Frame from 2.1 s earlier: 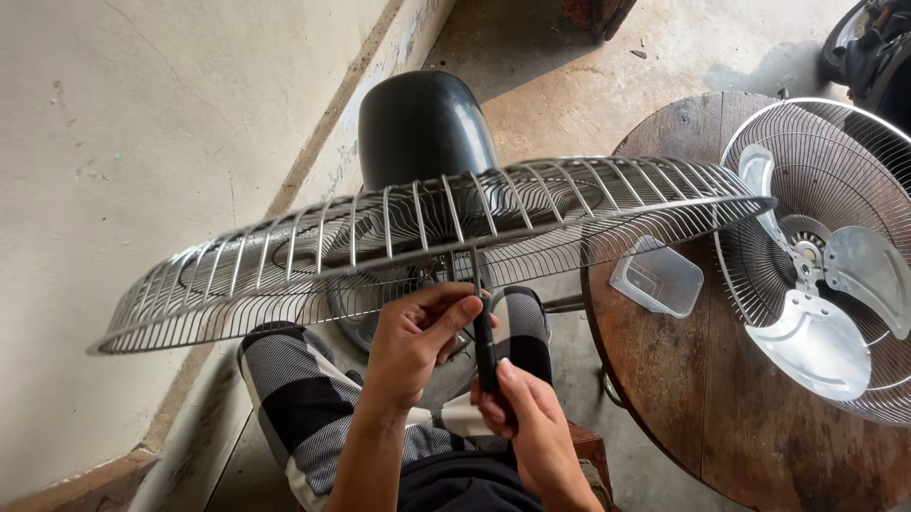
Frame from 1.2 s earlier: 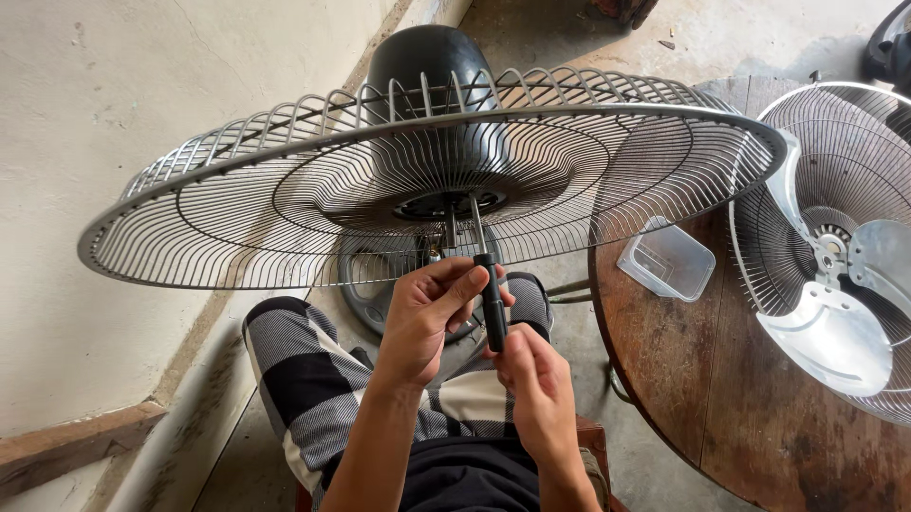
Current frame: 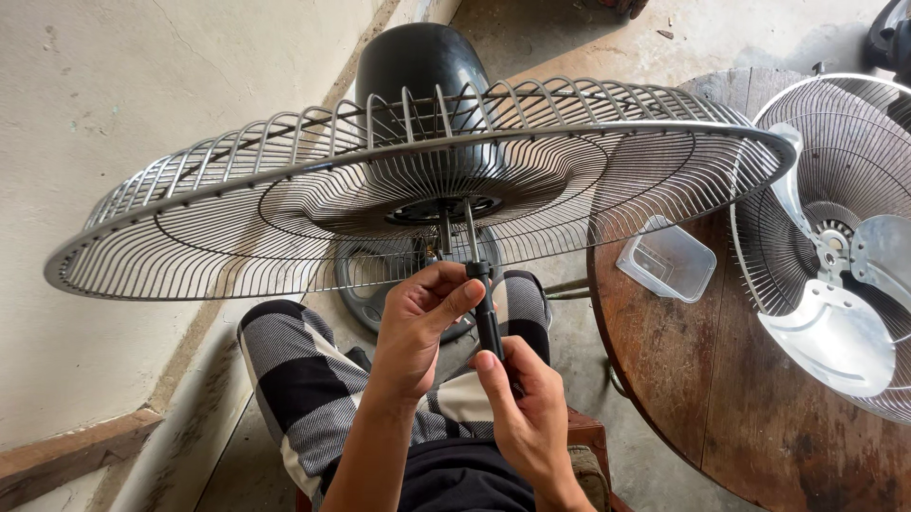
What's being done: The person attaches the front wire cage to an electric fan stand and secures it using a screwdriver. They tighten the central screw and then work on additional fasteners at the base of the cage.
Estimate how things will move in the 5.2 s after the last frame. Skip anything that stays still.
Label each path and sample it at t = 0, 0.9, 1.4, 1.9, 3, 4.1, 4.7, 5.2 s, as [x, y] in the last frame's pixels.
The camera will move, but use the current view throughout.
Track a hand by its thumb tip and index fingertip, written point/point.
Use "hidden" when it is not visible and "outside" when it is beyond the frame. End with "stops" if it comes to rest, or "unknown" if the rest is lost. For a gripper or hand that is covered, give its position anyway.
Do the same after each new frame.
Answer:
left hand: [476, 289]/[479, 283] [476, 293]/[479, 283] [464, 283]/[487, 273] [472, 281]/[476, 271] [468, 279]/[474, 282] [472, 292]/[481, 299] [456, 292]/[490, 296] [464, 291]/[475, 294]
right hand: [486, 355]/[477, 365] [498, 347]/[480, 361] [508, 341]/[475, 372] [489, 347]/[478, 364] [472, 356]/[479, 366] [469, 360]/[469, 377] [495, 340]/[459, 377] [467, 361]/[472, 375]

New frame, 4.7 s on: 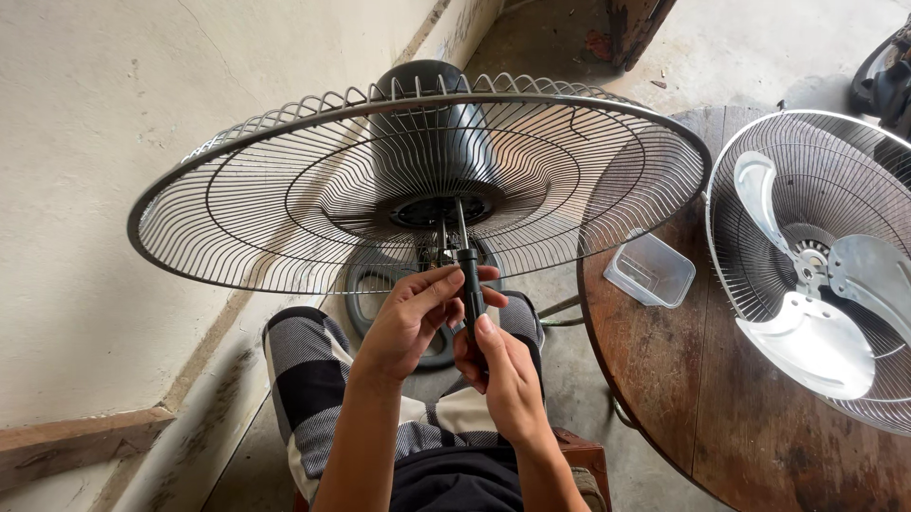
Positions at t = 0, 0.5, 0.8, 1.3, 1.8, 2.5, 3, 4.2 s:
left hand: [454, 274]/[485, 279] [461, 273]/[472, 279] [465, 274]/[478, 279] [461, 282]/[474, 277] [464, 280]/[466, 273] [459, 276]/[471, 276] stops
right hand: [490, 319]/[460, 354] [466, 338]/[471, 353] [475, 331]/[463, 353] [496, 323]/[463, 351] [478, 331]/[461, 348] [487, 323]/[463, 345] stops

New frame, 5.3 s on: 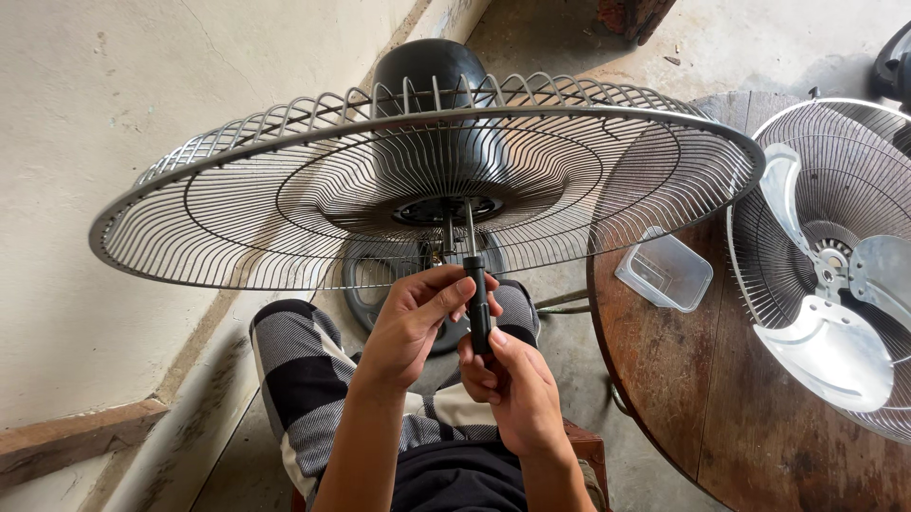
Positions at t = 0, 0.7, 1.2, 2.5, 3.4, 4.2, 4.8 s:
right hand: [502, 330]/[467, 358] [486, 339]/[464, 354] [501, 331]/[467, 362] [503, 322]/[478, 363] [488, 328]/[461, 354] [461, 345]/[475, 367] [485, 331]/[454, 360]

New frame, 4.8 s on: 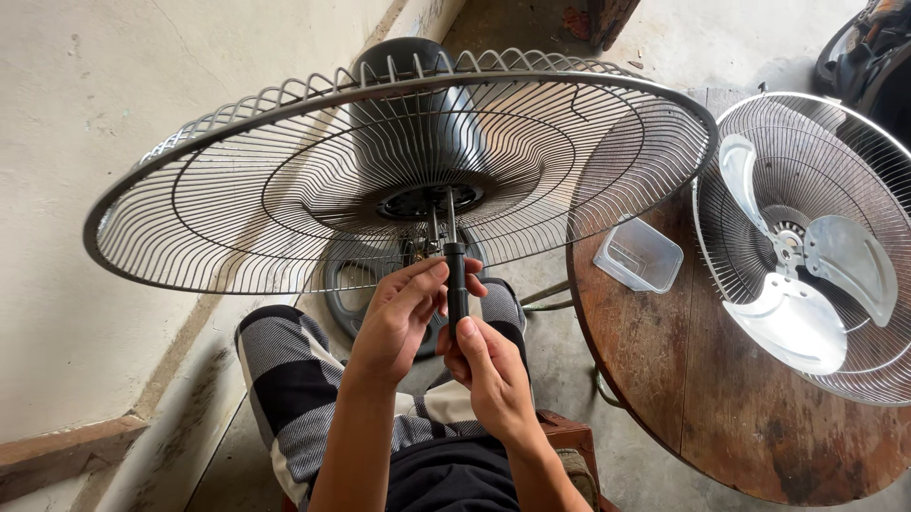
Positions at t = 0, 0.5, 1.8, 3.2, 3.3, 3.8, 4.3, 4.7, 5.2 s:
black-handled screwdriver: [455, 282] [452, 278] [456, 276] [473, 271] [471, 270] [468, 268] [482, 258] stops
left hand: [438, 269]/[467, 273] [446, 266]/[455, 264] [454, 264]/[460, 262] [437, 246]/[437, 223] [436, 246]/[438, 223] [436, 248]/[440, 225] [434, 267]/[440, 230] [424, 263]/[440, 231] [418, 264]/[442, 233]
right hand: [471, 321]/[443, 351] [475, 315]/[443, 345] [481, 309]/[453, 349] [499, 305]/[477, 338] [497, 303]/[476, 341] [476, 286]/[453, 308] [476, 257]/[479, 257] [483, 258]/[461, 279] [497, 252]/[466, 275]

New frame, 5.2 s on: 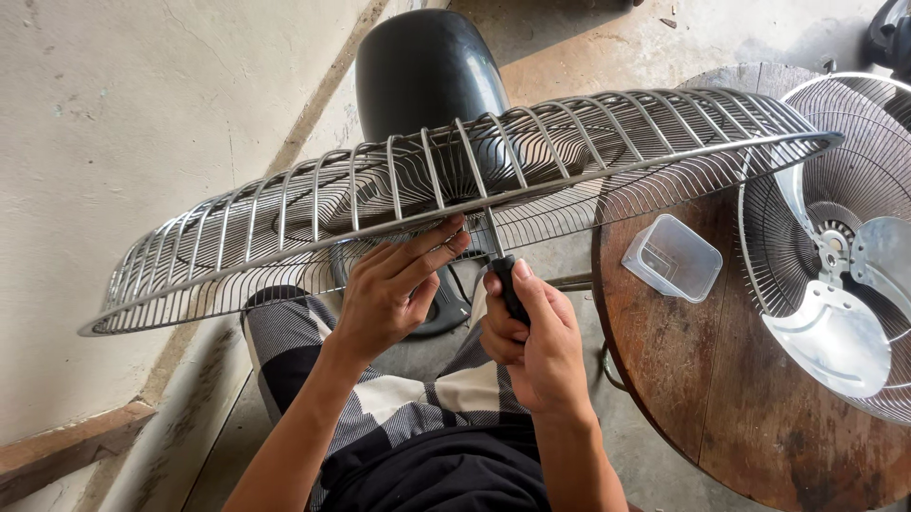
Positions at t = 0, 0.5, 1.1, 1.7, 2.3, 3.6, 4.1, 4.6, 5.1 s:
right hand: [528, 267]/[491, 291] [525, 267]/[499, 294] [540, 249]/[486, 271] [500, 261]/[503, 239] [504, 256]/[484, 243] [520, 251]/[491, 258] [517, 252]/[497, 257] [518, 247]/[497, 256] [492, 254]/[473, 238]

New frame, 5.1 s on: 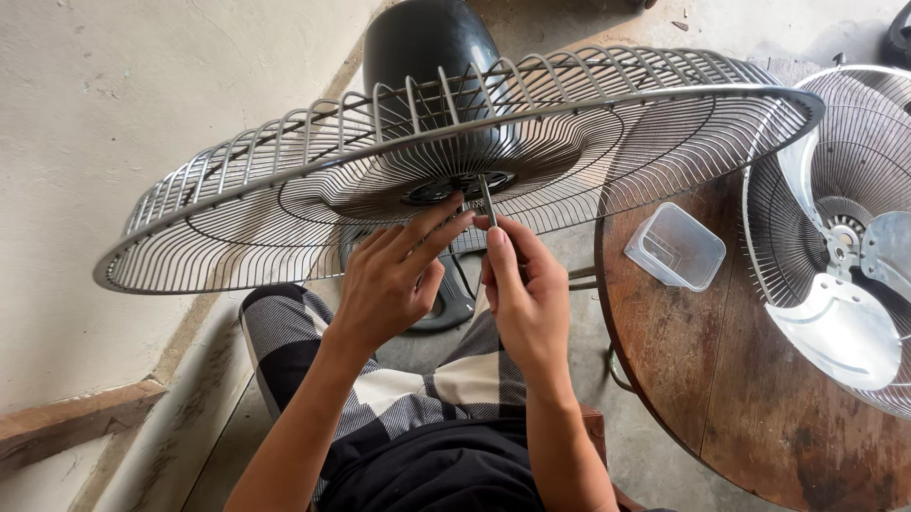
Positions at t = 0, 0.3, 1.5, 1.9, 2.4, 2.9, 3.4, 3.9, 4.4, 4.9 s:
black-handled screwdriver: [501, 247] [498, 248] [500, 251] [511, 258] [727, 254] [768, 193] [779, 205] [740, 238] [743, 351] [708, 385]
gray wire fan cage: [455, 175] [455, 175] [455, 175] [455, 175] [455, 175] [439, 183] [441, 178] [428, 169] stops
left hand: [430, 257]/[464, 213] [435, 256]/[472, 220] [431, 261]/[469, 223] [428, 256]/[472, 223] [316, 272]/[285, 276] [118, 169]/[110, 187] [103, 190]/[106, 192] [194, 270]/[67, 270] [552, 338]/[556, 324] [647, 297]/[671, 266]
right hand: [493, 232]/[475, 219] [497, 230]/[478, 223] [520, 225]/[501, 239] [532, 233]/[497, 249] [690, 240]/[698, 228] [749, 160]/[729, 179] [760, 170]/[753, 167] [721, 213]/[791, 174] [726, 323]/[728, 315] [693, 364]/[686, 366]

